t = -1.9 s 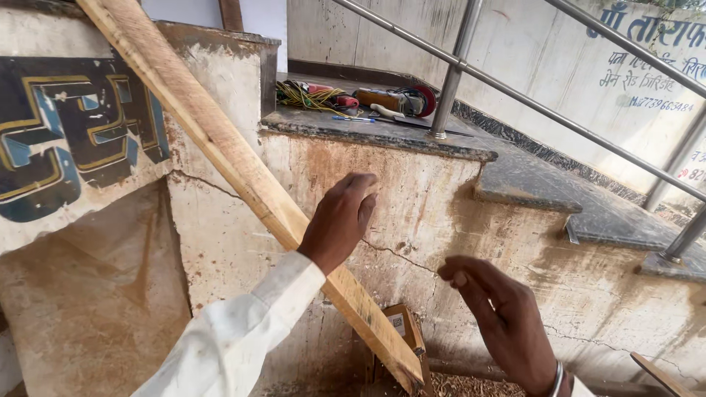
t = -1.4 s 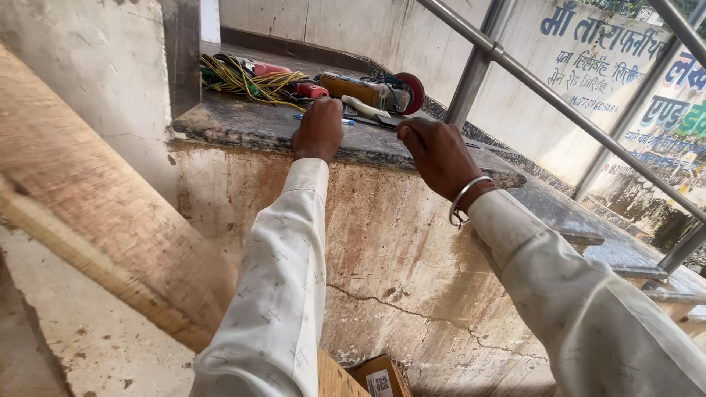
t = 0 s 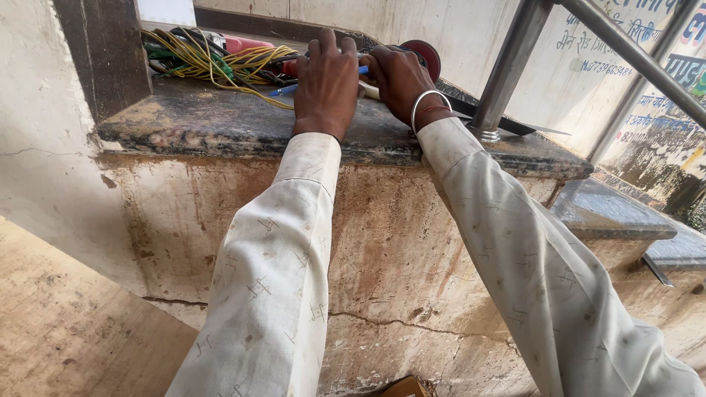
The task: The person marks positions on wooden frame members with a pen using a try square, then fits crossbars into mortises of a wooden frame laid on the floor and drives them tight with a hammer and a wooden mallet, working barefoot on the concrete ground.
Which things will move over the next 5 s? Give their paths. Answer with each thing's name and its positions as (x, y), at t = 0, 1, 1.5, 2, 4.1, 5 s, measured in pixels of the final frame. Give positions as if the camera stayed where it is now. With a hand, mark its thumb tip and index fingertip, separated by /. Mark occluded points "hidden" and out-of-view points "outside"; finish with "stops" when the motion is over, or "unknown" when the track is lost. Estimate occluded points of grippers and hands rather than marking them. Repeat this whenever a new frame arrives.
blue ballpoint pen: (355, 72) (328, 38) hidden hidden outside outside
black metal try square: hidden (327, 7) hidden hidden (320, 264) hidden
hand saw with white handle: (461, 109) (464, 108) (405, 100) (403, 100) (694, 349) hidden
left hand: (349, 69)/(344, 54) (322, 29)/(311, 18) unknown
right hand: (338, 35)/(349, 52) (381, 103)/(404, 92) (366, 99)/(399, 97) (366, 108)/(388, 93) outside unknown

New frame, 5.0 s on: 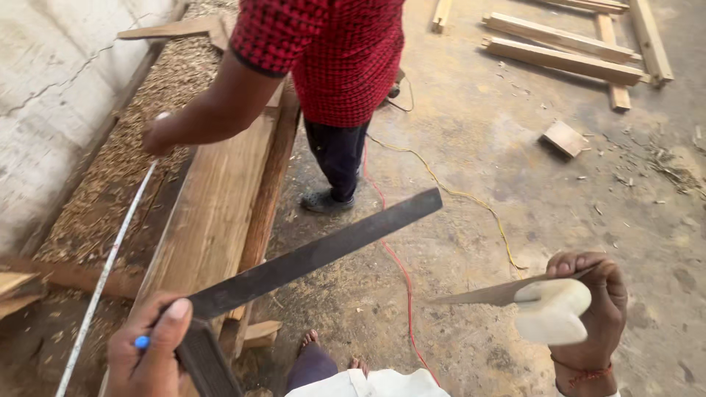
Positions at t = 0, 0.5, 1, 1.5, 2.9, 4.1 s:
blue ballpoint pen: (142, 343) (380, 193) (433, 146) (519, 65) outside outside
black metal try square: (287, 268) (471, 166) (515, 125) (597, 25) outside outside
hand saw with white handle: (529, 293) (566, 283) (572, 208) (659, 86) outside outside
left hand: (179, 313)/(190, 313) (400, 179)/(400, 199) (449, 139)/(448, 150) (533, 55)/(533, 70) outside outside
right hand: (612, 266)/(577, 279) (655, 298)/(618, 300) (634, 213)/(611, 212) outside/(696, 83) outside outside

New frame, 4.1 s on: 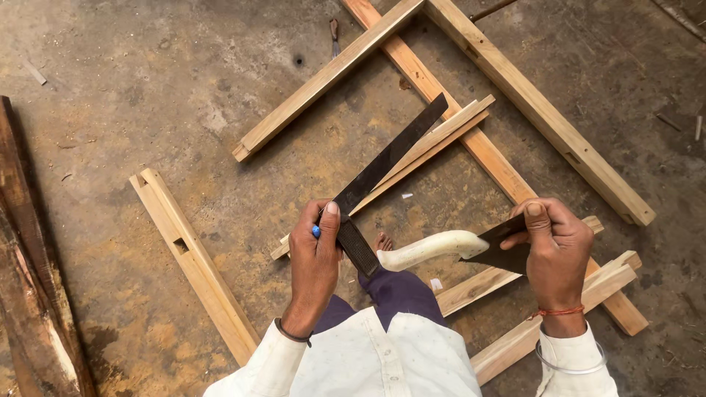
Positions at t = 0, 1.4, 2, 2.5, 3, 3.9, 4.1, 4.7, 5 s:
blue ballpoint pen: (316, 232) outside (432, 0) (451, 6) (438, 5) outside stops
black metal try square: (377, 169) outside outside outside outside outside stops
hand saw with white handle: (496, 247) outside outside outside stops
left hand: (333, 208)/(345, 215) outside outside outside outside (415, 27)/outside (414, 27)/outside (415, 27)/(432, 2) (417, 27)/(434, 1)
right hand: (532, 199)/(514, 210) outside unknown

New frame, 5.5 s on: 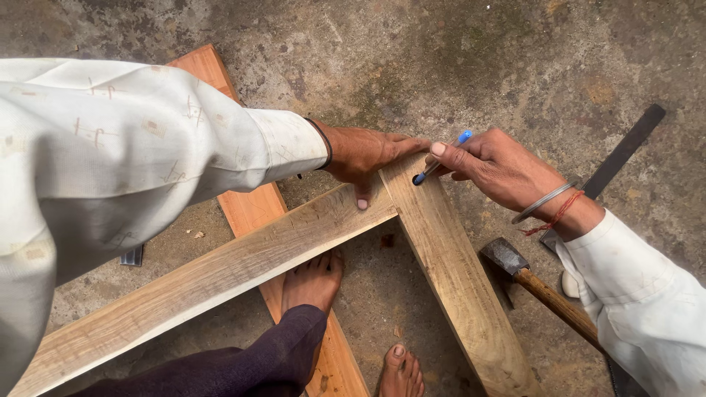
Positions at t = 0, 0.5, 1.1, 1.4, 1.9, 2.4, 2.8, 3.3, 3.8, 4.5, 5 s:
blue ballpoint pen: (441, 159) (445, 161) (451, 186) (430, 181) (447, 171) (408, 213) (440, 208) (428, 160) (542, 98) (460, 36) (504, 114)
left hand: (361, 210)/(430, 140) (364, 209)/(432, 140) (360, 210)/(430, 143) (363, 209)/(431, 140) (362, 210)/(431, 143) (364, 211)/(430, 139) (361, 213)/(430, 142) (363, 211)/(428, 143) (373, 202)/(432, 144) (477, 74)/(473, 58) (439, 162)/(434, 140)
right hand: (435, 151)/(433, 171) (442, 151)/(431, 171) (435, 194)/(423, 179) (422, 188)/(432, 178) (433, 169)/(430, 167) (420, 214)/(420, 202) (436, 211)/(419, 194) (418, 161)/(430, 167) (546, 75)/(513, 107) (463, 44)/(465, 41) (473, 134)/(454, 142)

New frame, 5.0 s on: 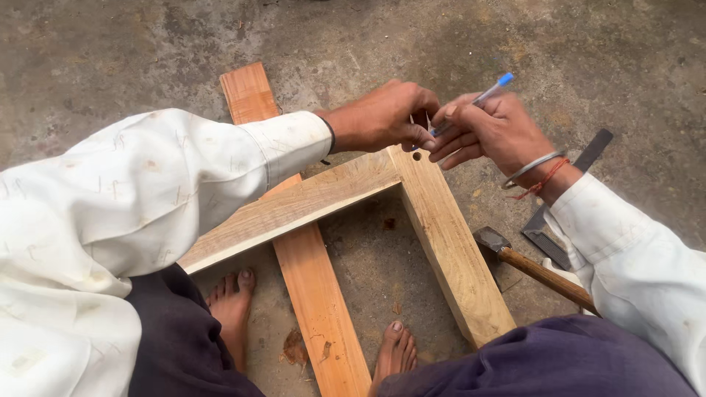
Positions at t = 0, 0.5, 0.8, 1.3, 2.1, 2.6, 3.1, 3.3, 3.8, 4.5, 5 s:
blue ballpoint pen: (471, 104) (425, 201) (426, 197) (420, 195) (443, 185) (420, 173) (463, 227) (497, 260) hidden hidden hidden
wooden-handled adze hammer: (563, 287) (563, 287) (563, 287) (563, 287) (563, 287) (563, 287) (563, 287) (563, 287) (563, 287) (563, 287) (603, 322)
wooden crossbar with tenon ends: (259, 223) (222, 227) (215, 229) (224, 231) (230, 235) (272, 232) (272, 232) (272, 232) (272, 232) (272, 232) (259, 249)
left hand: (426, 141)/(423, 128) (359, 206)/(352, 182) (361, 205)/(349, 183) (355, 204)/(342, 184) (354, 205)/(342, 189) (427, 176)/(421, 172) (419, 216)/(449, 198) (406, 222)/(457, 202) (425, 212)/(469, 192) (410, 198)/(459, 171) (387, 202)/(392, 153)
right hand: (450, 114)/(437, 125) (402, 188)/(399, 182) (402, 187)/(398, 181) (396, 185)/(394, 183) (421, 171)/(418, 166) (413, 196)/(411, 206) (446, 240)/(440, 240) (471, 280)/(473, 268) outside outside (564, 283)/(571, 281)

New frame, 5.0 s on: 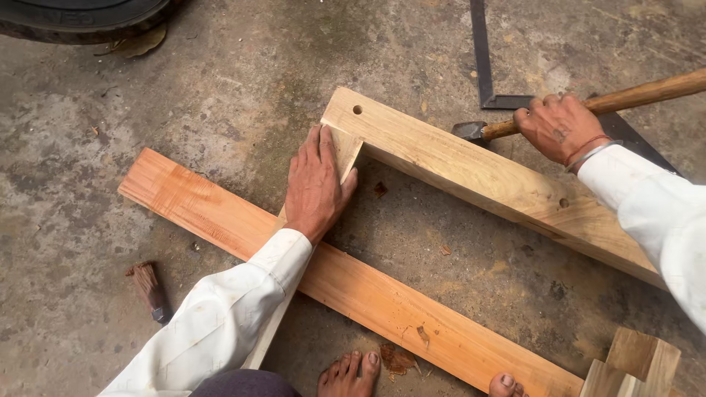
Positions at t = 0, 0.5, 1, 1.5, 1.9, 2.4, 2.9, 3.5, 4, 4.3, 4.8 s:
wooden-handled adze hammer: (596, 106) (651, 131) (549, 257) (556, 255) (533, 267) (529, 287) (532, 274) (529, 280) (523, 270) (537, 260) (524, 258)
wooden crossbar with tenon ends: (281, 298) (281, 310) (332, 160) (329, 175) (329, 176) (330, 178) (329, 179) (327, 180) (327, 179) (327, 182) (322, 195)
left hand: (352, 171)/(322, 127) (358, 175)/(318, 126) (360, 173)/(320, 127) (350, 195)/(311, 149) (350, 194)/(310, 149) (348, 198)/(309, 152) (348, 200)/(309, 152) (348, 201)/(308, 154) (348, 200)/(308, 154) (347, 203)/(307, 156) (343, 218)/(301, 168)
right hand: (534, 118)/(536, 112) (524, 361)/(525, 371) (480, 235)/(508, 222) (474, 223)/(512, 212) (469, 219)/(512, 210) (471, 221)/(515, 213) (479, 230)/(518, 221) (480, 251)/(516, 241) (482, 243)/(523, 234) (494, 227)/(539, 226) (497, 229)/(545, 230)

